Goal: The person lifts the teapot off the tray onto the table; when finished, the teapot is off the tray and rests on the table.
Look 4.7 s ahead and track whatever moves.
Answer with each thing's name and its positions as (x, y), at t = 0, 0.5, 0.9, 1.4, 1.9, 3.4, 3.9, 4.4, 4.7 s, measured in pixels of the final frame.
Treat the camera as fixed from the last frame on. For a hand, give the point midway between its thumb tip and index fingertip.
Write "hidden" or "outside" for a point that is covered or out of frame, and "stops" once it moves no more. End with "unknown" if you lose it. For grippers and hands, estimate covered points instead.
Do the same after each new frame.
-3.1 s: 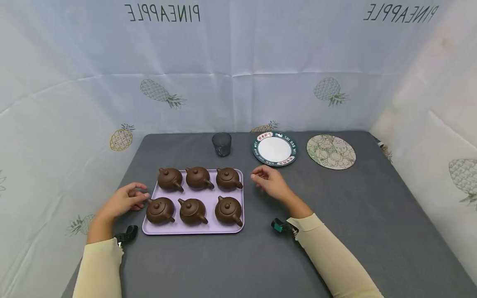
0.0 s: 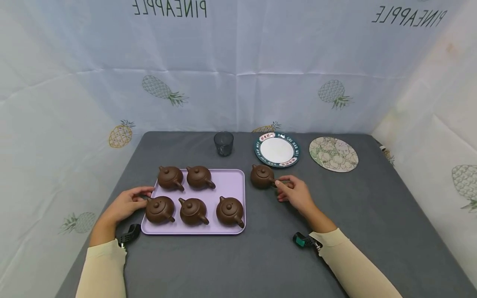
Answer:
brown clay teapot: (230, 211) (230, 211) (230, 212) (230, 213) (245, 193) (292, 178) stops
right hand: (277, 183) (263, 199) (239, 227) (240, 225) (258, 204) (303, 186) (308, 183) (284, 178) (251, 178)

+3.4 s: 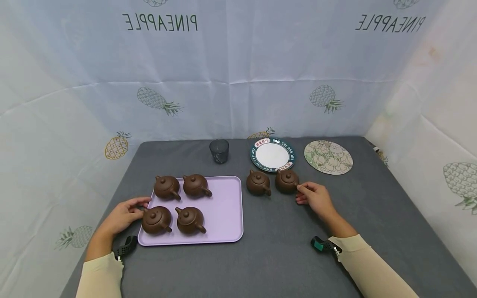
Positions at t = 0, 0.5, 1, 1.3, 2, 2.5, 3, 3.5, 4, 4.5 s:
brown clay teapot: (195, 185) (195, 185) (195, 185) (195, 185) (195, 185) (195, 186) (207, 183) (238, 169) (275, 168) (306, 172)
right hand: (299, 189) (304, 186) (278, 182) (246, 184) (206, 192) (205, 194) (220, 192) (252, 179) (290, 179) (322, 184)

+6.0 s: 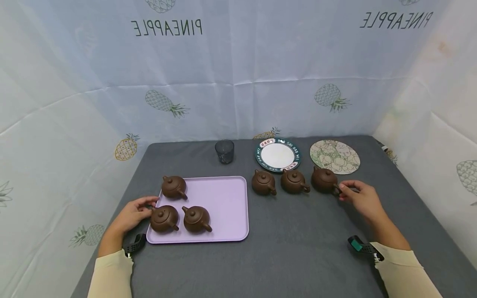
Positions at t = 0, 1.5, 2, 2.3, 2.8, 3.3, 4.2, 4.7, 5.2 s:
brown clay teapot: (196, 219) (196, 219) (196, 219) (202, 216) (230, 206) (252, 207) (261, 211) stops
right hand: (342, 185) (207, 232) (205, 233) (211, 230) (241, 220) (265, 222) (274, 225) (274, 213) (231, 212)

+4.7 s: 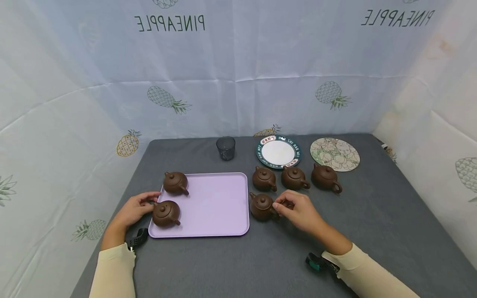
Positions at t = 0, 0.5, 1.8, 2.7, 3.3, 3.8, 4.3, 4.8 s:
brown clay teapot: (175, 183) (175, 183) (175, 183) (181, 180) (206, 179) (236, 183) (274, 187) (294, 198)
right hand: (274, 208) (232, 207) (180, 194) (190, 191) (219, 190) (254, 194) (294, 202) (314, 212)

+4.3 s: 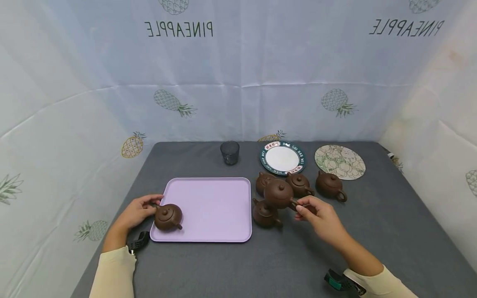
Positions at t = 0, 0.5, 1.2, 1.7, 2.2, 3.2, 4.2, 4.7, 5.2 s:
brown clay teapot: (278, 194) (298, 205) (302, 212) stops
brown clay teapot: (168, 217) (168, 217) (168, 217) (168, 217) (168, 217) (168, 217) (168, 217) (177, 213) (205, 200)
right hand: (298, 210) (318, 220) (320, 227) (323, 224) (286, 214) (184, 224) (175, 228) (187, 224) (217, 208)

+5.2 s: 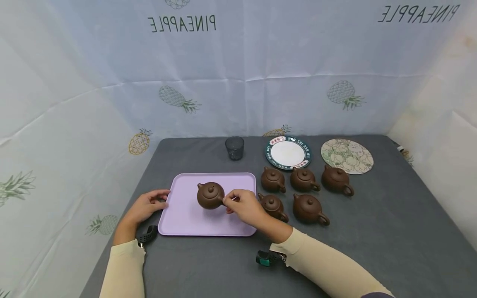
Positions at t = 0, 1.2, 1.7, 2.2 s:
brown clay teapot: (210, 195) (311, 187) (336, 198) (342, 210)
right hand: (222, 204) (332, 197) (359, 212) (367, 222)

